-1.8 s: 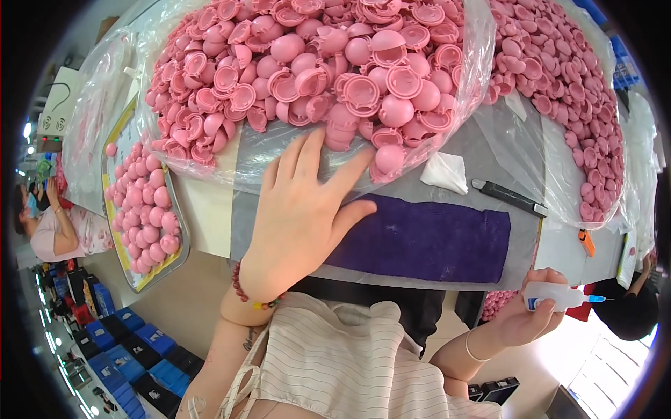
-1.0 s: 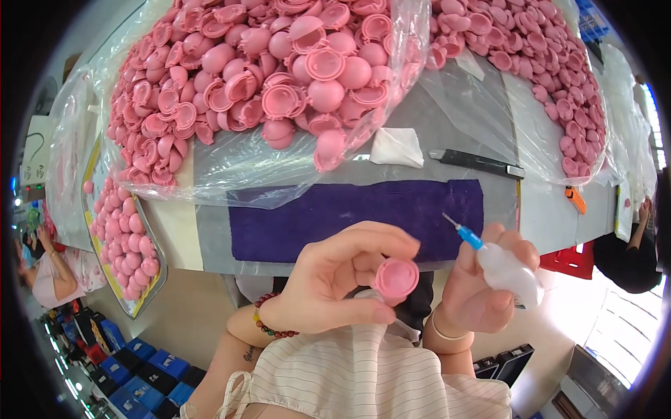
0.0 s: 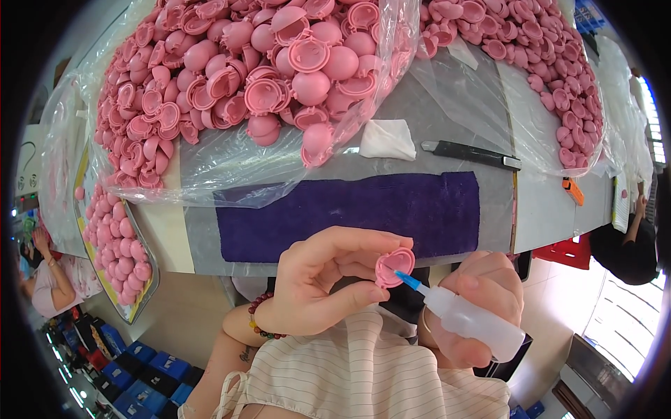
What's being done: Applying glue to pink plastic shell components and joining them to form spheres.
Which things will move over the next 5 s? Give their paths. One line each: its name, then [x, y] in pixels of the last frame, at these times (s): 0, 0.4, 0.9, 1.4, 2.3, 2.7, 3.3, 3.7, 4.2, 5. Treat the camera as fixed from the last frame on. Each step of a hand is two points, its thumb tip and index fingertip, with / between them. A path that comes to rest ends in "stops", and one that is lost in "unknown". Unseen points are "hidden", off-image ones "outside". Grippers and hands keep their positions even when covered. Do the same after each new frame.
glue bottle with blue nozzle: [472, 323] [484, 317] [563, 258] [578, 212] stops
pink half shell: [394, 268] [393, 270] [375, 282] [384, 282] [392, 283] [387, 282] [397, 281] [399, 281] [398, 280] [395, 292]
small pink shell cap: hidden hidden hidden hidden [541, 148] [541, 141] [414, 287] [419, 285] [418, 284] [411, 287]
left hand: [386, 301]/[384, 244] [383, 296]/[388, 248] [366, 301]/[376, 246] [369, 312]/[375, 251] [382, 322]/[381, 260] [379, 321]/[377, 261] [393, 319]/[399, 255] [396, 316]/[407, 261] [396, 312]/[409, 256] [403, 318]/[417, 260]
right hand: [456, 380]/[464, 286] [469, 374]/[476, 283] [573, 278]/[586, 242] [585, 215]/[607, 228] [551, 145]/[558, 128] [541, 144]/[550, 119] [396, 308]/[422, 287] [412, 299]/[429, 283] [404, 306]/[428, 286] [397, 313]/[401, 271]

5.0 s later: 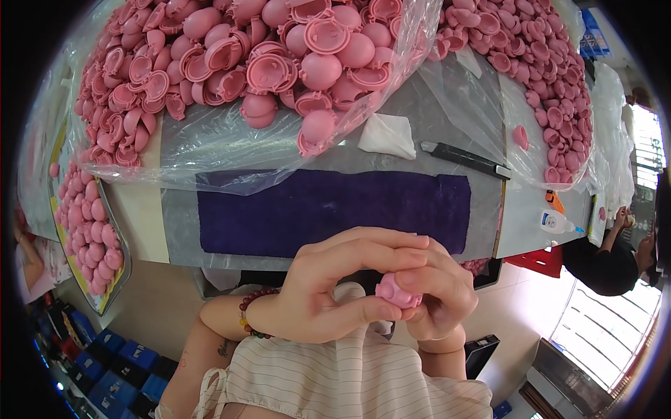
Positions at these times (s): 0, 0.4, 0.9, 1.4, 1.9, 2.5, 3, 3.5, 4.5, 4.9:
glue bottle with blue nozzle: [557, 222] [557, 222] [557, 222] [557, 222] [557, 222] [557, 222] [557, 224] [496, 280] [485, 329] [493, 320]
pink half shell: [396, 293] [395, 285] [378, 287] [354, 278] [86, 229] hidden hidden hidden hidden hidden
small pink shell cap: [403, 287] [401, 279] [375, 275] [350, 269] [85, 227] hidden hidden hidden hidden hidden
pink half shell: [258, 107] [258, 107] [258, 107] [258, 107] [258, 107] [251, 120] [245, 131] [309, 244] [389, 272] [390, 270]
left hand: [396, 318]/[412, 260] [395, 317]/[408, 251] [361, 327]/[382, 243] [328, 290]/[372, 256] [93, 236]/[80, 220] [268, 168]/[279, 118] [238, 150]/[247, 117] [273, 269]/[297, 205] [379, 303]/[381, 241] [380, 300]/[382, 243]
right hand: [390, 313]/[397, 271] [387, 310]/[395, 265] [568, 270]/[572, 258] [391, 230]/[416, 174] [370, 261]/[415, 160] [381, 253]/[424, 174] [559, 228]/[573, 233] [508, 296]/[506, 246] [470, 386]/[469, 289] [472, 383]/[476, 282]

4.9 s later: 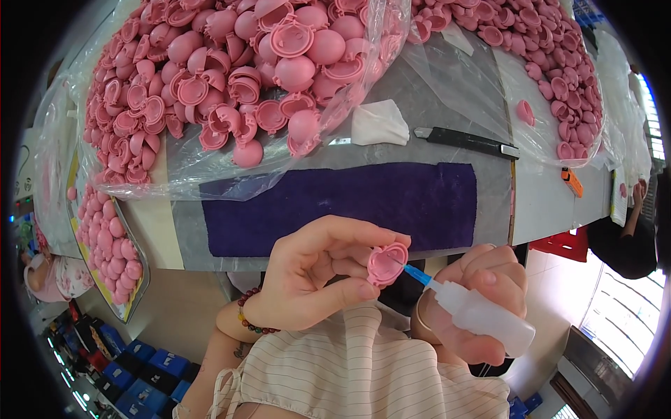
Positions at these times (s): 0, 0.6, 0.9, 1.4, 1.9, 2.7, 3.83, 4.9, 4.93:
glue bottle with blue nozzle: [484, 317] [512, 308] [573, 207] [582, 202] [582, 202] [582, 202] [582, 202] [523, 236] [509, 232]
pink half shell: [387, 264] [381, 265] [376, 282] [376, 275] [362, 274] [368, 257] [375, 250] [326, 297] [309, 304]
small pink shell cap: [525, 112] [525, 112] [525, 112] [525, 112] [502, 157] [437, 210] [378, 265] [315, 285] [297, 292]
left hand: [378, 296]/[378, 236] [375, 287]/[375, 239] [354, 292]/[371, 241] [360, 304]/[369, 232] [349, 302]/[355, 228] [369, 297]/[355, 229] [380, 304]/[377, 226] [276, 309]/[338, 263] [269, 323]/[318, 265]
right hand: [475, 385]/[476, 273] [515, 360]/[531, 266] [579, 212]/[590, 205] [581, 208]/[592, 209] [497, 167]/[501, 131] [452, 226]/[454, 195] [400, 269]/[427, 269] [540, 251]/[520, 203] [528, 253]/[504, 203]

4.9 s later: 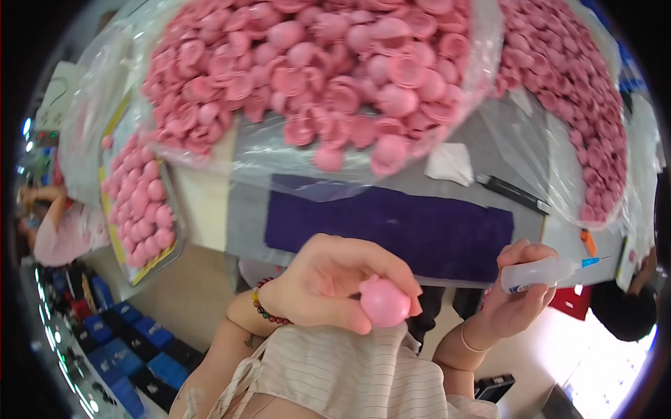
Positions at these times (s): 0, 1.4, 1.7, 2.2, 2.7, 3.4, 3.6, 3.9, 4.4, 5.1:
glue bottle with blue nozzle: [535, 274] [553, 287] [554, 288] [554, 291] [546, 291] [541, 314] [531, 328] [508, 331] [504, 329] [514, 319]
pink half shell: [328, 158] [305, 166] [329, 226] [421, 290] [400, 271] [412, 277] [414, 285] [434, 279] stops
left hand: [357, 315]/[390, 273] [312, 177]/[312, 157] [353, 236]/[355, 214] [425, 328]/[442, 283] [413, 299]/[427, 269] [421, 284]/[434, 263] [419, 294]/[430, 265] [411, 298]/[441, 256] stops
right hand: [546, 292]/[534, 251] [568, 305]/[558, 274] [571, 306]/[563, 280] [573, 309]/[563, 279] [556, 318]/[564, 261] [556, 357]/[547, 300] [537, 386]/[536, 315] [492, 396]/[502, 309] [486, 390]/[494, 304] [501, 382]/[513, 291]

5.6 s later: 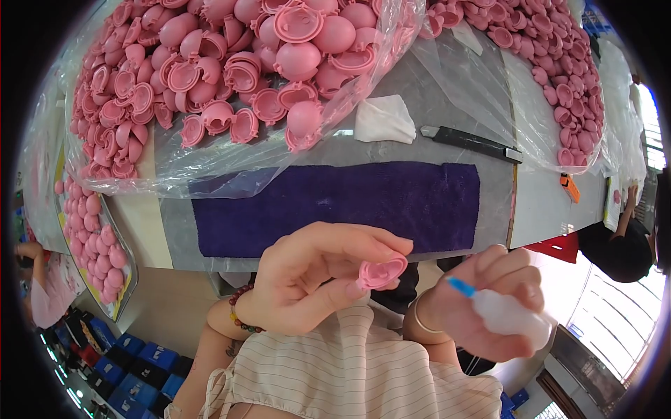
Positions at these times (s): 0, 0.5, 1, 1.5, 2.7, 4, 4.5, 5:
glue bottle with blue nozzle: [511, 317] [568, 212] [584, 212] [584, 212] [584, 212] [575, 208] [531, 244] [505, 228]
pink half shell: [382, 272] [357, 289] [363, 253] [356, 266] [381, 263] [379, 284] [385, 286] [382, 280]
small pink shell cap: hidden hidden [565, 157] [514, 194] [394, 264] [381, 290] [388, 294] [386, 288]
left hand: [368, 290]/[374, 247] [331, 298]/[369, 249] [350, 282]/[358, 220] [337, 291]/[339, 220] [376, 296]/[384, 236] [387, 301]/[385, 267] [395, 315]/[393, 260] [383, 306]/[387, 257]
right hand: [518, 366]/[531, 282] [571, 213]/[581, 217] [568, 163]/[583, 155] [531, 184]/[533, 170] [378, 289]/[409, 247] [573, 205]/[577, 206] [539, 263]/[542, 217] [519, 246]/[504, 196]

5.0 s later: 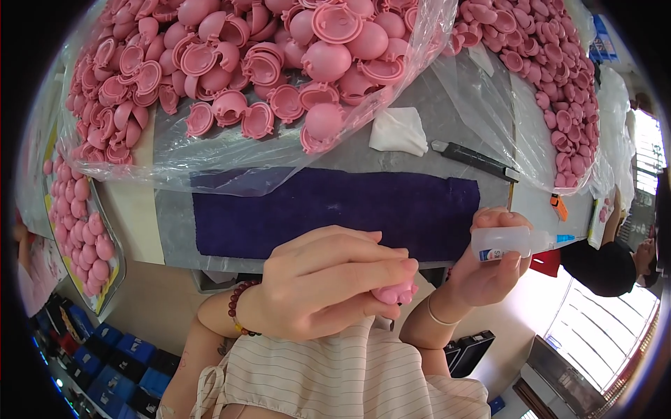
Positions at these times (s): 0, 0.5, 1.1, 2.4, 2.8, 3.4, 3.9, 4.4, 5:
glue bottle with blue nozzle: [510, 243] [508, 244] [499, 242] [462, 291] [528, 319] [500, 349] [514, 338] [504, 330] [564, 222]
pink half shell: [392, 287] [326, 284] [80, 224] hidden hidden hidden hidden hidden hidden
small pink shell cap: [396, 295] [322, 279] [79, 227] hidden hidden hidden hidden hidden hidden
pink half shell: [200, 118] [200, 118] [200, 118] [386, 280] [386, 270] [387, 274] [391, 280] [384, 273] [373, 281]
left hand: [390, 312]/[400, 265] [296, 327]/[338, 264] [85, 227]/[72, 211] [375, 291]/[387, 255] [374, 299]/[378, 228] [376, 305]/[379, 243] [374, 304]/[390, 248] [372, 294]/[384, 258] [352, 296]/[372, 239]
right hand: [518, 260]/[506, 213] [516, 257]/[507, 217] [509, 251]/[499, 213] [465, 319]/[433, 258] [514, 358]/[522, 287] [466, 404]/[478, 298] [479, 394]/[495, 294] [498, 387]/[505, 292] [563, 224]/[577, 224]

